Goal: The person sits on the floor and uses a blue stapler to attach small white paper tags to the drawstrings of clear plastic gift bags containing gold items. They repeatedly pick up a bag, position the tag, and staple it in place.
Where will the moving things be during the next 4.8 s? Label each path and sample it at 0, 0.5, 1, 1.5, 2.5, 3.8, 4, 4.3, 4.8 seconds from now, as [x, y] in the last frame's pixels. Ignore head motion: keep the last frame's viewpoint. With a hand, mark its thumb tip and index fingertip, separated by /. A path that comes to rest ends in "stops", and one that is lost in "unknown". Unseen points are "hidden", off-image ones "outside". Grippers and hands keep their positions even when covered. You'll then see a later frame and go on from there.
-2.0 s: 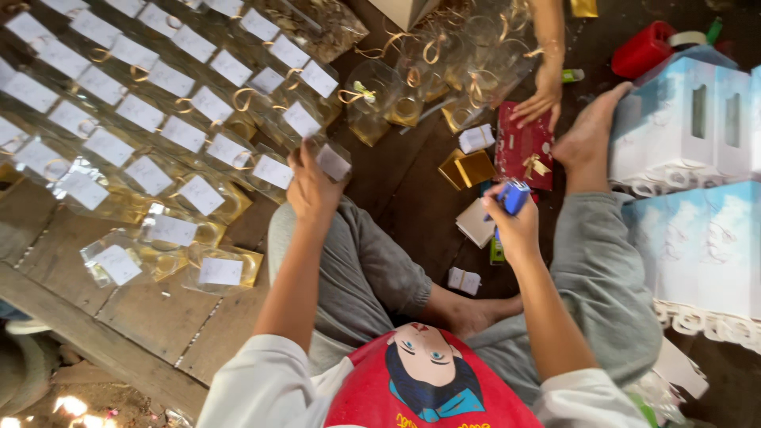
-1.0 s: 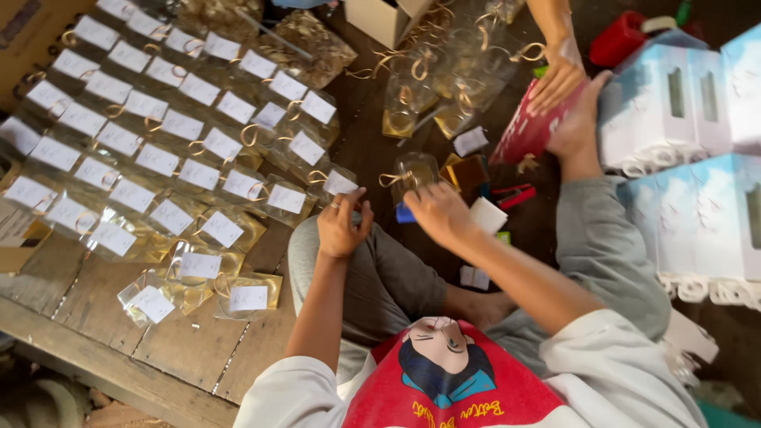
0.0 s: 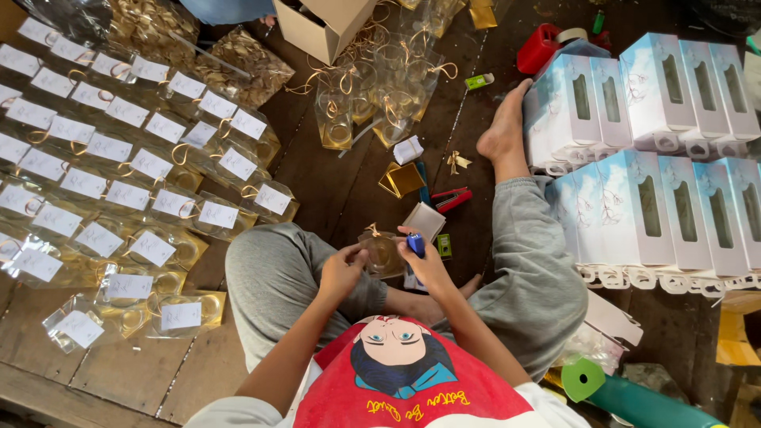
blue stapler: [415, 245] [444, 292] [423, 274] [422, 277] [423, 252] [434, 301] [429, 298] [429, 299] [437, 290]
left hand: [367, 250]/[362, 245] [378, 247]/[370, 254] [374, 246]/[371, 253] [378, 237]/[372, 242] [376, 245]/[372, 247] [368, 266]/[369, 270] [370, 266]/[368, 269] [372, 259]/[368, 263] [352, 265]/[345, 241]
right hand: [400, 241]/[399, 229] [433, 258]/[427, 257] [407, 242]/[412, 251] [408, 240]/[411, 245] [408, 238]/[411, 242] [412, 258]/[418, 265] [412, 258]/[417, 265] [413, 253]/[416, 269] [426, 250]/[431, 249]

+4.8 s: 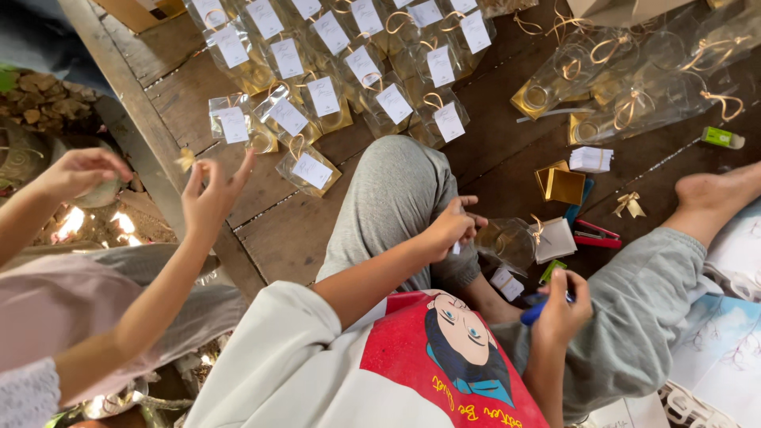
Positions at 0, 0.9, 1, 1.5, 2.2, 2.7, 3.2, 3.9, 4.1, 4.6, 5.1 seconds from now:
blue stapler: [537, 310] [473, 301] [473, 301] [470, 303] [470, 297] [471, 299] [469, 297] [474, 301] [474, 302] [570, 304] [566, 253]
small bunch of white paper tags: [457, 247] [455, 288] [453, 288] hidden hidden hidden hidden hidden hidden [484, 206] [518, 205]
left hand: [470, 231]/[474, 204] [469, 281]/[484, 247] [472, 282]/[485, 249] [465, 281]/[482, 259] [463, 284]/[481, 283] [464, 280]/[476, 282] [467, 276]/[489, 279] [470, 283]/[492, 283] [472, 280]/[489, 284] [498, 220]/[494, 217] [524, 223]/[523, 218]
right hand: [556, 269]/[560, 271] [446, 301]/[465, 268] [444, 300]/[464, 265] [441, 301]/[460, 266] [446, 297]/[461, 263] [449, 297]/[461, 262] [453, 298]/[459, 262] [455, 300]/[463, 260] [451, 301]/[463, 260] [568, 268]/[572, 265] [538, 244]/[546, 237]

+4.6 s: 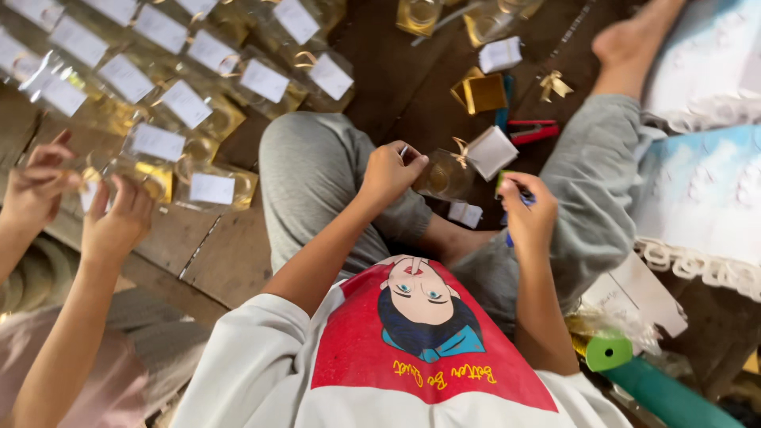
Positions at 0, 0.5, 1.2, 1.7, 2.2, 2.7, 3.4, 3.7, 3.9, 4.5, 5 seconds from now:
blue stapler: [518, 214] [497, 166] [488, 158] [481, 160] [494, 221] [486, 210] [509, 219] [503, 220] [467, 231] [470, 228] [464, 224]
small bunch of white paper tags: [404, 152] [436, 137] [449, 146] [445, 144] [438, 166] [449, 118] [426, 140] hidden hidden hidden hidden
left hand: [423, 160]/[418, 159] [448, 153]/[446, 148] [443, 158]/[448, 147] [445, 152]/[448, 145] [450, 179]/[452, 164] [464, 132]/[464, 127] [440, 147]/[451, 127] [439, 199]/[435, 200] [438, 196]/[433, 204] [437, 190]/[434, 199] [448, 193]/[440, 199]
right hand: [504, 180]/[507, 175] [468, 168]/[473, 158] [462, 163]/[466, 157] [458, 158]/[462, 152] [460, 212]/[469, 195] [468, 189]/[478, 180] [451, 196]/[454, 196] [450, 206]/[456, 207] [446, 207]/[452, 206] [451, 198]/[457, 205] [454, 198]/[456, 202]

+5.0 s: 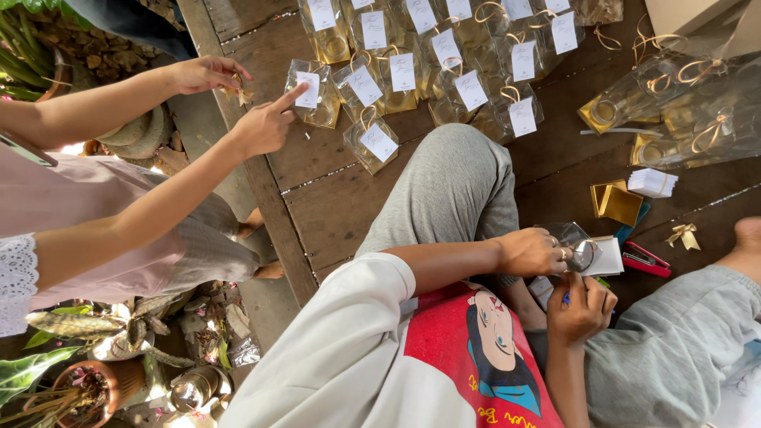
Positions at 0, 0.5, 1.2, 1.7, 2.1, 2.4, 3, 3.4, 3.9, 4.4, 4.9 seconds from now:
blue stapler: [567, 298] [565, 298] [561, 281] [577, 292] [589, 310] [586, 311] [569, 312] [589, 312] [597, 283] [607, 286] [619, 289]
small bunch of white paper tags: hidden hidden [527, 261] [534, 273] [536, 288] [529, 294] [521, 298] [507, 294] [529, 254] hidden hidden
left hand: [566, 264]/[555, 265] [568, 264]/[558, 264] [537, 230]/[556, 253] [552, 251]/[552, 277] [546, 262]/[546, 300] [541, 280]/[538, 313] [540, 273]/[549, 303] [526, 251]/[543, 297] [570, 244]/[572, 243] [596, 249]/[596, 241] [591, 239]/[632, 243]
right hand: [572, 271]/[571, 276] [569, 270]/[568, 273] [531, 265]/[546, 260] [552, 270]/[559, 272] [575, 282]/[573, 286] [567, 287]/[566, 291] [550, 290]/[552, 291] [570, 284]/[569, 278] [591, 260]/[601, 260] [590, 264]/[597, 266] [611, 260]/[613, 263]

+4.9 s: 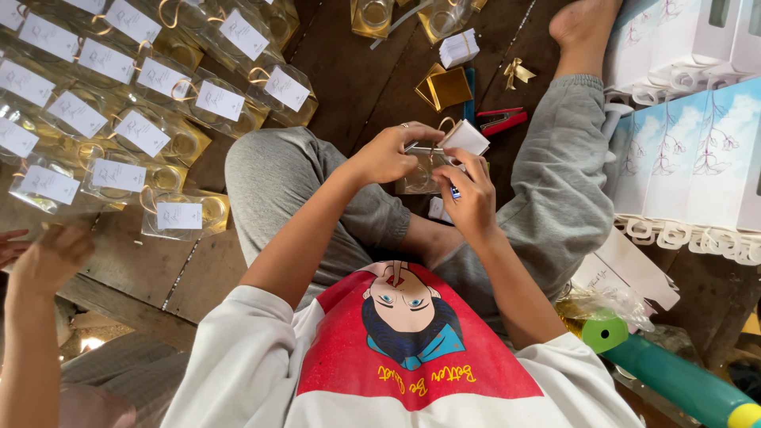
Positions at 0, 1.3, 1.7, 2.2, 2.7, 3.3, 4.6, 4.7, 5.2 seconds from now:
blue stapler: [455, 190] [455, 194] [453, 187] [474, 168] [458, 136] [459, 176] [477, 167] [470, 164] [445, 162]
left hand: [410, 161]/[444, 138] [420, 169]/[431, 141] [424, 179]/[419, 169] [422, 172]/[418, 167] stops
right hand: [434, 171]/[437, 172] [438, 169]/[438, 170] [436, 165]/[435, 163] [451, 150]/[457, 142] [432, 131]/[432, 128] [437, 167]/[440, 166] [524, 138]/[481, 149] [510, 134]/[470, 148] [466, 141]/[438, 153]

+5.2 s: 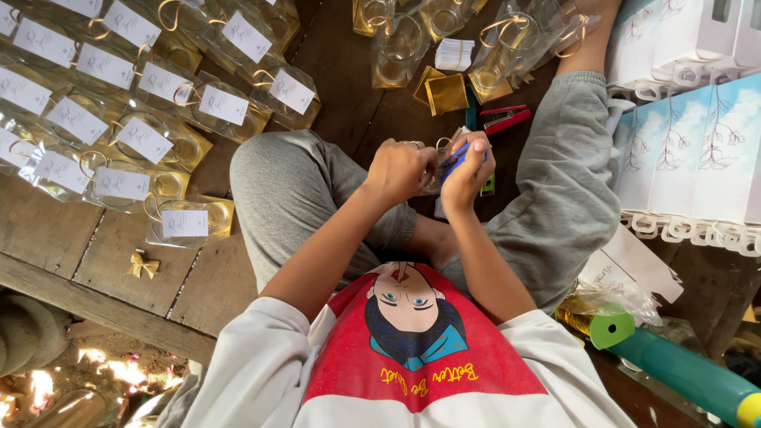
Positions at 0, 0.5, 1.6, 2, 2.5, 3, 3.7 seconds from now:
blue stapler: [458, 160] [461, 157] [464, 148] [495, 140] [466, 171] [445, 168] [441, 168]
clear gift bag with gold base and drawstring: [435, 170] [432, 171] [434, 166] [436, 165] [425, 172] [417, 175] [420, 176]
left hand: [428, 172]/[426, 168] [434, 170]/[429, 172] [429, 183]/[441, 150] [427, 172]/[424, 167] [423, 171]/[418, 170] [427, 197]/[416, 142] [431, 188]/[430, 143]
right hand: [480, 139]/[450, 152] [495, 143]/[451, 156] [500, 131]/[454, 146] [500, 137]/[499, 122] [446, 190]/[463, 154] [429, 184]/[437, 154] [424, 186]/[434, 158]

